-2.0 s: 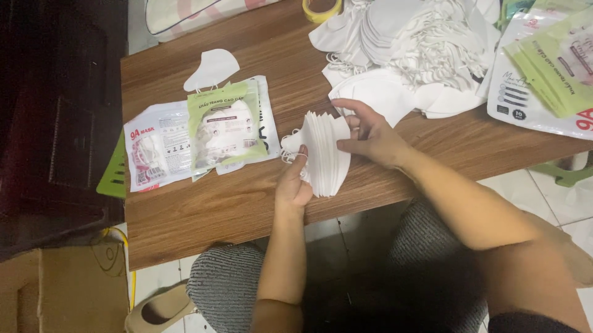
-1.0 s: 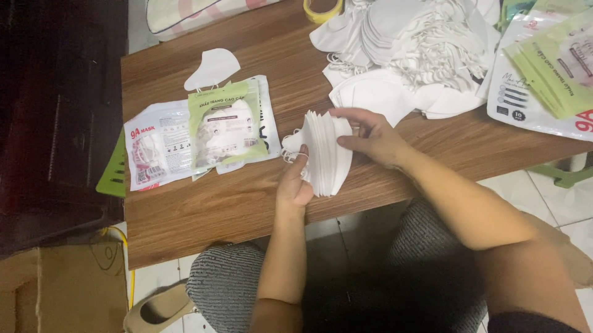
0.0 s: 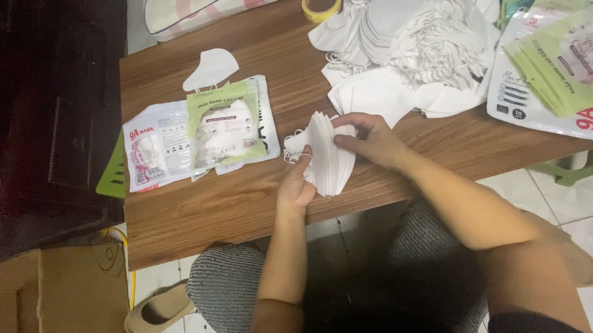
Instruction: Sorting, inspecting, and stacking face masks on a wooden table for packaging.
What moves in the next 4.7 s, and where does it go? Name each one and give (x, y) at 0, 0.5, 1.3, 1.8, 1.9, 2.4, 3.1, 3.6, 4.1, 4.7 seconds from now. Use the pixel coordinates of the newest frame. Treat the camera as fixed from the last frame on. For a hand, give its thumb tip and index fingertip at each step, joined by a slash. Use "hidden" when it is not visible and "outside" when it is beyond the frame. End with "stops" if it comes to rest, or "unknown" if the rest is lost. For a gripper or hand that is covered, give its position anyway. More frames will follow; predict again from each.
stack of white folded face masks: (325, 153) (326, 154) (327, 153) (327, 154) (327, 153) (328, 154) (330, 156) (329, 157) (326, 151) (264, 130)
left hand: (311, 151)/(312, 142) (311, 150)/(313, 142) (311, 151)/(313, 142) (313, 152)/(314, 142) (312, 152)/(313, 143) (311, 152)/(313, 143) (318, 154)/(309, 139) (339, 173)/(303, 122) (339, 178)/(299, 130) (280, 145)/(275, 135)
right hand: (338, 141)/(331, 124) (336, 139)/(327, 124) (338, 131)/(326, 122) (338, 134)/(327, 121) (335, 143)/(328, 121) (339, 137)/(327, 122) (342, 128)/(334, 99) (347, 164)/(333, 142) (343, 155)/(336, 141) (413, 99)/(410, 79)

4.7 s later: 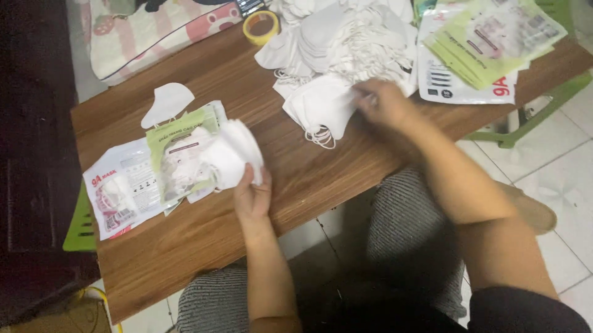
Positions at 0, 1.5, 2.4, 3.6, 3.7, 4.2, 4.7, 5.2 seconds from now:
stack of white folded face masks: (232, 154) (167, 180) (313, 138) (322, 116) (323, 117) (299, 173) (313, 163) (317, 179)
green mask packaging pouch: (491, 39) (291, 195) (290, 188) (279, 198) (279, 199) (282, 202) (283, 197) (278, 205)
left hand: (249, 166)/(244, 157) (201, 189)/(184, 176) (310, 178)/(284, 159) (316, 180)/(301, 167) (310, 181)/(299, 168) (298, 177)/(284, 160) (290, 176)/(274, 165) (296, 179)/(282, 159)
right hand: (360, 103)/(354, 87) (317, 171)/(307, 173) (331, 141)/(324, 131) (326, 122)/(324, 111) (326, 124)/(324, 112) (303, 171)/(293, 152) (315, 167)/(305, 153) (311, 188)/(308, 175)

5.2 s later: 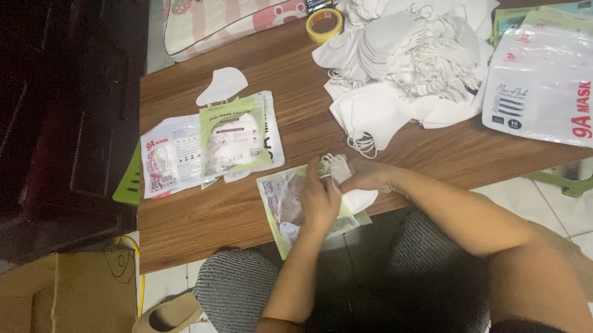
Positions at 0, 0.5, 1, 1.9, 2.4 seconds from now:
stack of white folded face masks: (348, 185) (310, 192) (316, 180) (322, 173) (301, 162)
green mask packaging pouch: (308, 205) (303, 193) (330, 173) (331, 167) (305, 152)
left hand: (328, 182)/(318, 159) (335, 182)/(325, 162) (317, 172)/(279, 157) (314, 171)/(299, 161) (285, 165)/(275, 154)
right hand: (341, 193)/(339, 179) (332, 192)/(325, 190) (336, 171)/(330, 169) (349, 145)/(349, 132) (354, 158)/(351, 131)

